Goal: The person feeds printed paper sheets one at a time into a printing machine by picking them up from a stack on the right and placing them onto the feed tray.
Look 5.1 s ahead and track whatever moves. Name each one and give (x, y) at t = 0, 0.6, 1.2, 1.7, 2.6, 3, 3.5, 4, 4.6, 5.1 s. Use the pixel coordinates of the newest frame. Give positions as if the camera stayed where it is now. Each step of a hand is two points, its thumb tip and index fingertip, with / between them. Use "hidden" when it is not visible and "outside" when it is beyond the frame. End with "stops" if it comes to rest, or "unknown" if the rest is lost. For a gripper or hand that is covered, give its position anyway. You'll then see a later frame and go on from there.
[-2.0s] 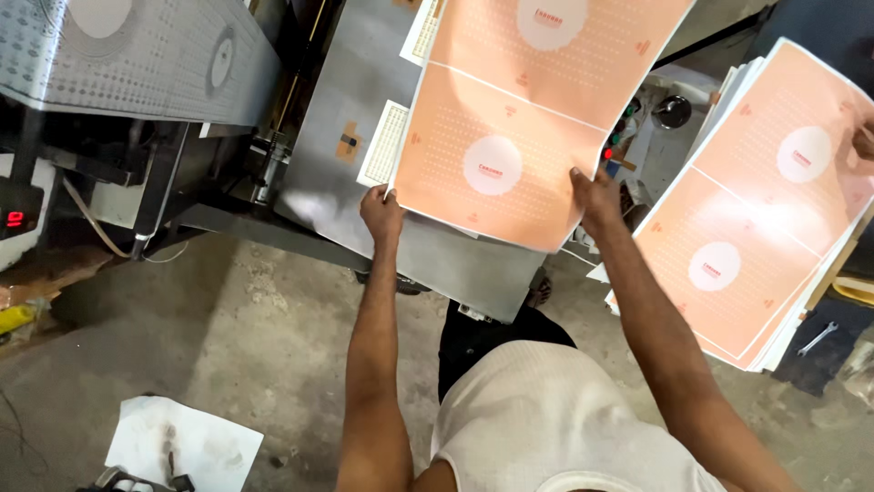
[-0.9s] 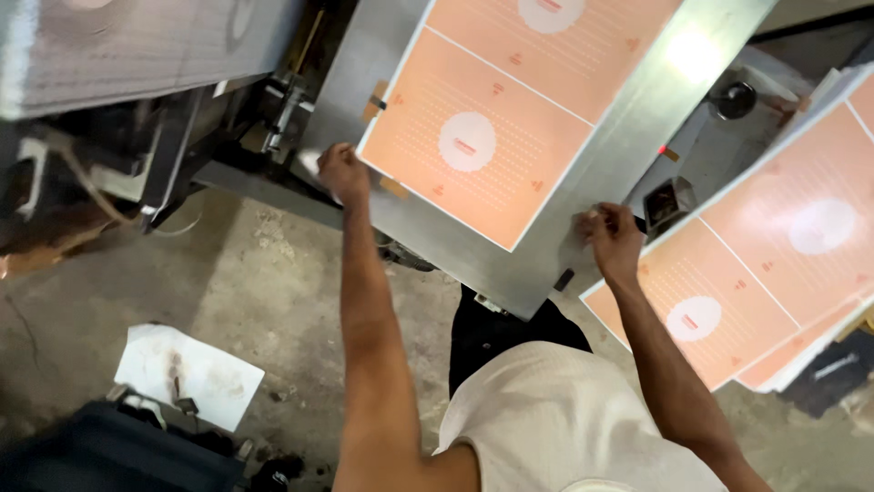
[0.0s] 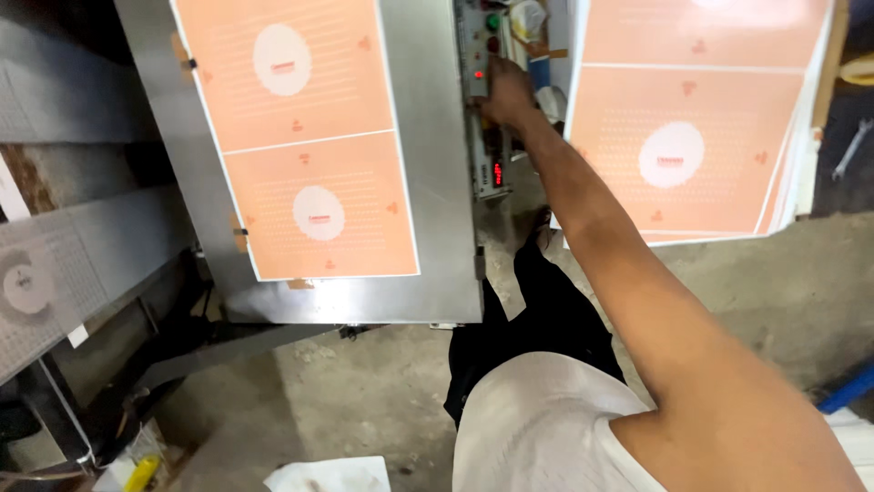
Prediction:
peach printed paper sheet: (690, 70) (690, 70) (690, 70) (687, 121) (369, 18) (311, 73) (223, 122) stops
peach printed paper sheet: hidden hidden hidden (693, 50) (693, 50) (693, 50) (693, 50) (693, 50) (747, 72) outside
left hand: (453, 407)/(456, 405) (587, 251)/(553, 225) (612, 243)/(600, 233) (650, 260)/(649, 234) (278, 234)/(276, 236) (246, 226)/(244, 233) (157, 383)/(141, 374) (587, 216)/(552, 190) (679, 232)/(670, 212) (356, 287)/(353, 271)
right hand: (474, 101)/(494, 63) (794, 217)/(806, 219) (750, 249)/(754, 249) (769, 273)/(792, 240) (440, 88)/(447, 48) (357, 89)/(360, 64) (638, 137)/(645, 131) (719, 211)/(724, 210) (798, 225)/(853, 191) (692, 132)/(659, 86)

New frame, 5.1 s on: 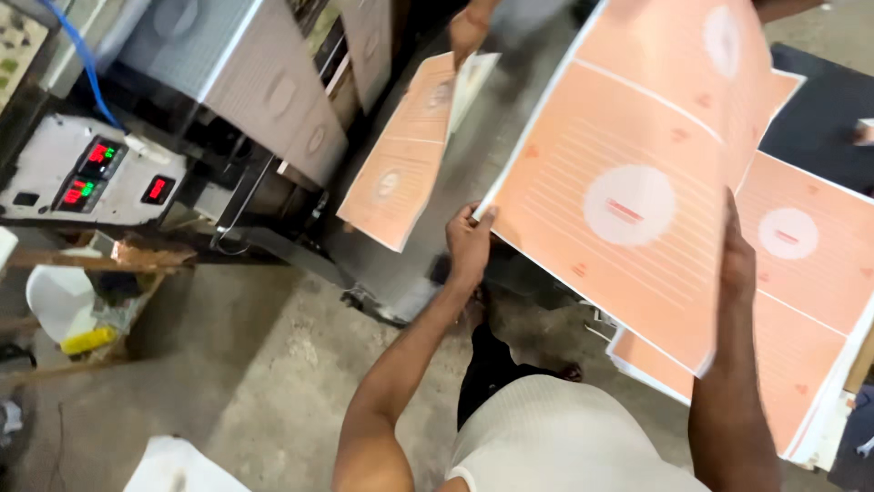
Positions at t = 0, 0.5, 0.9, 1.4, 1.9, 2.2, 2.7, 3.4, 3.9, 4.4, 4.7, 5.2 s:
peach printed paper sheet: (653, 109) (502, 136) (440, 133) (440, 133) (440, 133) (440, 133) (440, 133) hidden hidden hidden hidden hidden
peach printed paper sheet: (785, 301) (785, 301) (785, 301) (785, 301) (785, 301) outside (702, 117) (508, 150) (405, 118) stops
peach printed paper sheet: hidden hidden hidden hidden hidden (787, 289) (787, 289) (787, 289) (787, 289) (787, 289) (780, 277) (738, 144)
left hand: (494, 209)/(494, 205) (411, 198)/(405, 198) (361, 189)/(344, 189) (541, 228)/(541, 221) (665, 364)/(657, 331) (729, 325)/(726, 314) (519, 225)/(518, 219) (402, 209)/(398, 213) (386, 149)/(388, 143) (686, 361)/(675, 325) (720, 349)/(713, 334) (608, 242)/(604, 225)
right hand: (721, 223)/(712, 200) (546, 171)/(556, 161) (597, 203)/(601, 196) (791, 414)/(792, 421) (733, 399)/(732, 403) (830, 430)/(848, 425) (769, 240)/(754, 214) (591, 185)/(595, 175) (803, 370)/(812, 375) (744, 390)/(750, 396) (815, 417)/(848, 418) (825, 311)/(808, 280)

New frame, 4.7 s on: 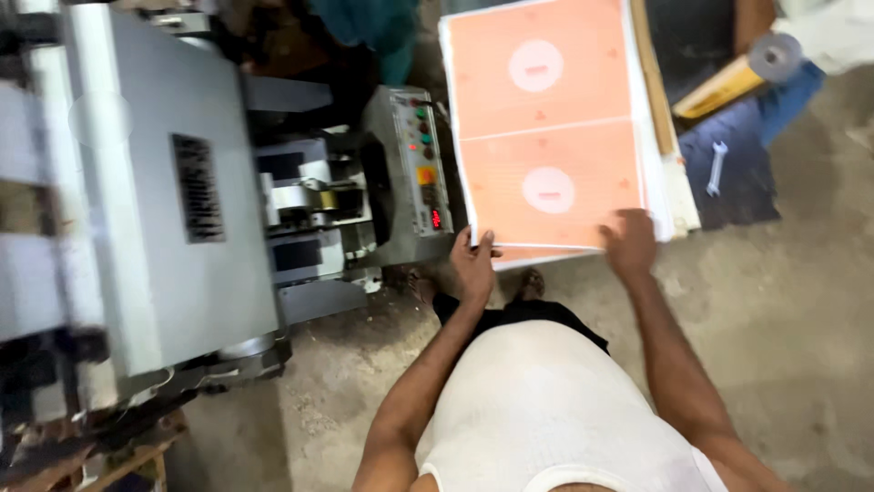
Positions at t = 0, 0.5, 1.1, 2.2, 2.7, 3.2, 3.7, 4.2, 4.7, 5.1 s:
peach printed paper sheet: (544, 130) (390, 80) (300, 162) hidden hidden (141, 281) (141, 281) hidden hidden hidden
peach printed paper sheet: hidden (582, 130) (582, 130) (582, 130) (564, 129) (364, 114) (212, 190) outside stops
left hand: (489, 234)/(483, 225) (294, 245)/(292, 232) (264, 271)/(259, 273) (478, 244)/(447, 221) (511, 235)/(506, 226) (312, 258)/(308, 246) (285, 277)/(281, 278) (244, 312)/(244, 319) (309, 239)/(311, 232) (526, 262)/(504, 241)
right hand: (600, 225)/(617, 211) (496, 170)/(482, 152) (343, 185)/(346, 166) (567, 227)/(573, 228) (624, 221)/(643, 204) (518, 175)/(505, 154) (362, 182)/(365, 163) (393, 193)/(390, 183) (628, 213)/(633, 217) (582, 252)/(587, 252)

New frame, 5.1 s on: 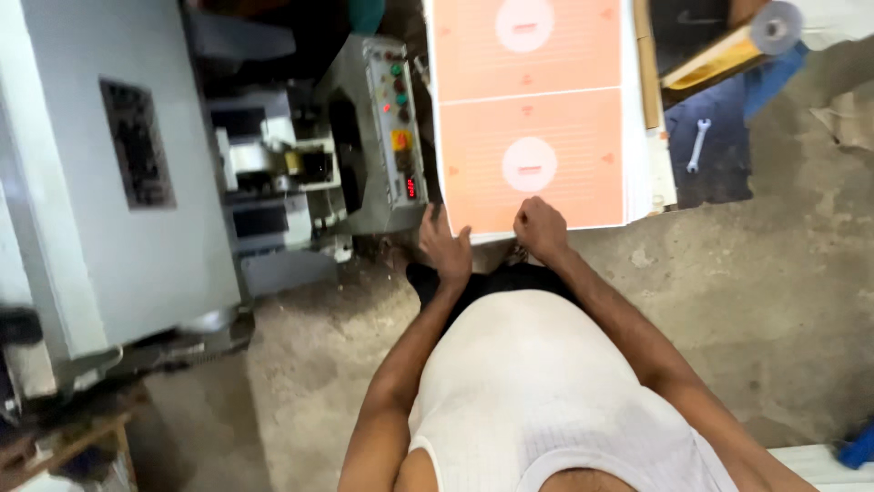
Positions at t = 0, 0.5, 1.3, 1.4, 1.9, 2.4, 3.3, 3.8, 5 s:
peach printed paper sheet: (527, 96) (480, 112) (236, 139) (229, 146) (90, 212) (90, 212) (90, 212) (90, 212) hidden
peach printed paper sheet: hidden (557, 76) (557, 76) (557, 76) (557, 76) (557, 76) (447, 79) (293, 100) hidden
left hand: (467, 232)/(443, 212) (361, 208)/(357, 186) (224, 259)/(217, 259) (223, 261)/(219, 263) (122, 316)/(112, 314) (355, 218)/(336, 200) (289, 211)/(281, 188) (233, 257)/(232, 257) (228, 230)/(223, 225)
right hand: (522, 217)/(528, 217) (539, 182)/(540, 157) (293, 161)/(295, 137) (289, 162)/(289, 140) (338, 151)/(338, 142) (578, 160)/(583, 168) (511, 163)/(505, 136) (319, 146)/(322, 123) (575, 166)/(577, 169)

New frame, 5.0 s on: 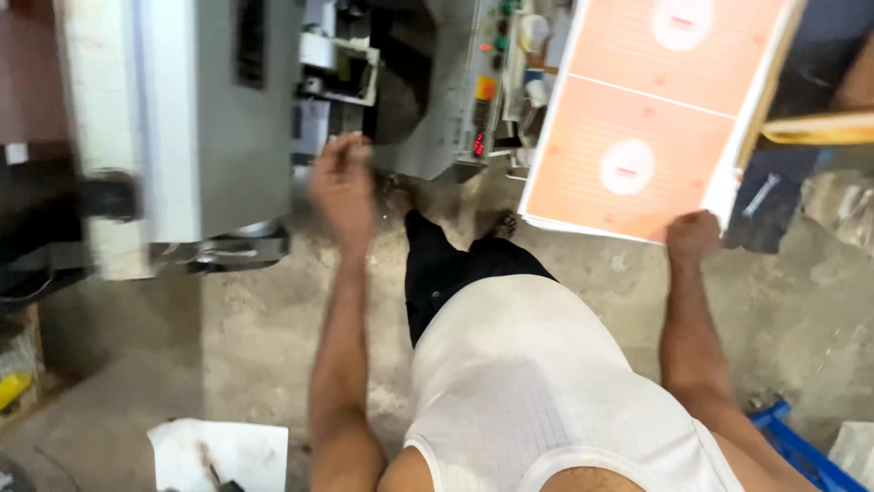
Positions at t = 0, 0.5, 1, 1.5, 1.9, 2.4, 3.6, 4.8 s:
peach printed paper sheet: (653, 93) (653, 93) (632, 65) (429, 35) (350, 62) (228, 35) hidden hidden
peach printed paper sheet: hidden hidden (707, 107) (707, 107) (707, 107) (707, 107) (633, 90) (383, 71)
left hand: (360, 156)/(359, 148) (583, 231)/(569, 213) (518, 164)/(513, 137) (319, 169)/(315, 172) (281, 180)/(272, 183) (150, 165)/(147, 158) (602, 200)/(594, 171) (271, 185)/(264, 189)
right hand: (691, 209)/(692, 213) (645, 232)/(649, 231) (665, 181)/(685, 151) (502, 87)/(509, 64) (447, 84)/(448, 64) (641, 158)/(651, 161) (735, 212)/(725, 185) (485, 127)/(485, 111)

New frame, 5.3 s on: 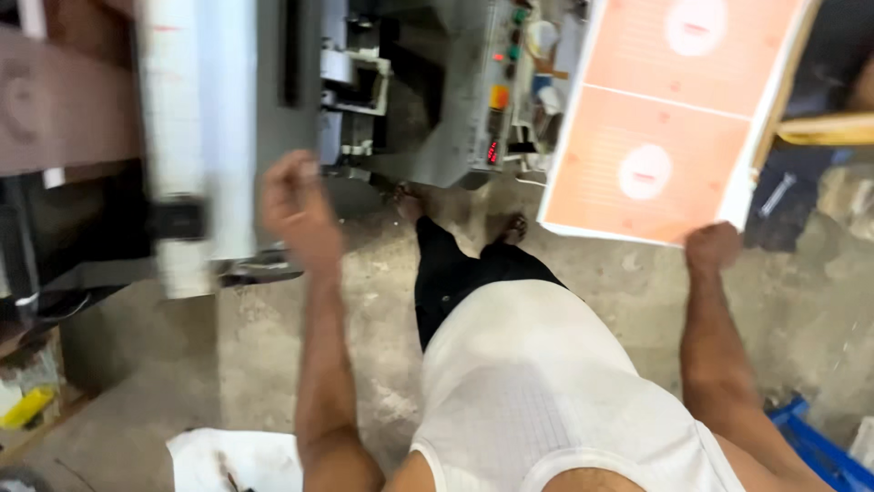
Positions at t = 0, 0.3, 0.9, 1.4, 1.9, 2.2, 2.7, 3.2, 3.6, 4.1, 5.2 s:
peach printed paper sheet: (666, 101) (666, 101) (667, 127) outside (395, 80) (379, 92) hidden hidden hidden (292, 95) hidden
peach printed paper sheet: hidden hidden (706, 127) (706, 127) (706, 127) (706, 127) (706, 127) (706, 127) (701, 120) (725, 130) (714, 138)
left hand: (308, 168)/(307, 161) (589, 232)/(559, 200) (636, 223)/(629, 200) (361, 201)/(357, 196) (301, 198)/(294, 199) (271, 208)/(267, 210) (343, 193)/(342, 182) (610, 253)/(604, 224) (610, 253)/(618, 232) (68, 409)/(18, 435) (633, 255)/(629, 231)
right hand: (703, 223)/(705, 229) (651, 238)/(655, 239) (736, 248)/(742, 223) (571, 116)/(568, 89) (452, 113)/(458, 95) (489, 130)/(492, 111) (750, 226)/(754, 231) (678, 256)/(684, 258) (632, 259)/(644, 231) (637, 242)/(649, 239) (637, 273)/(647, 259)

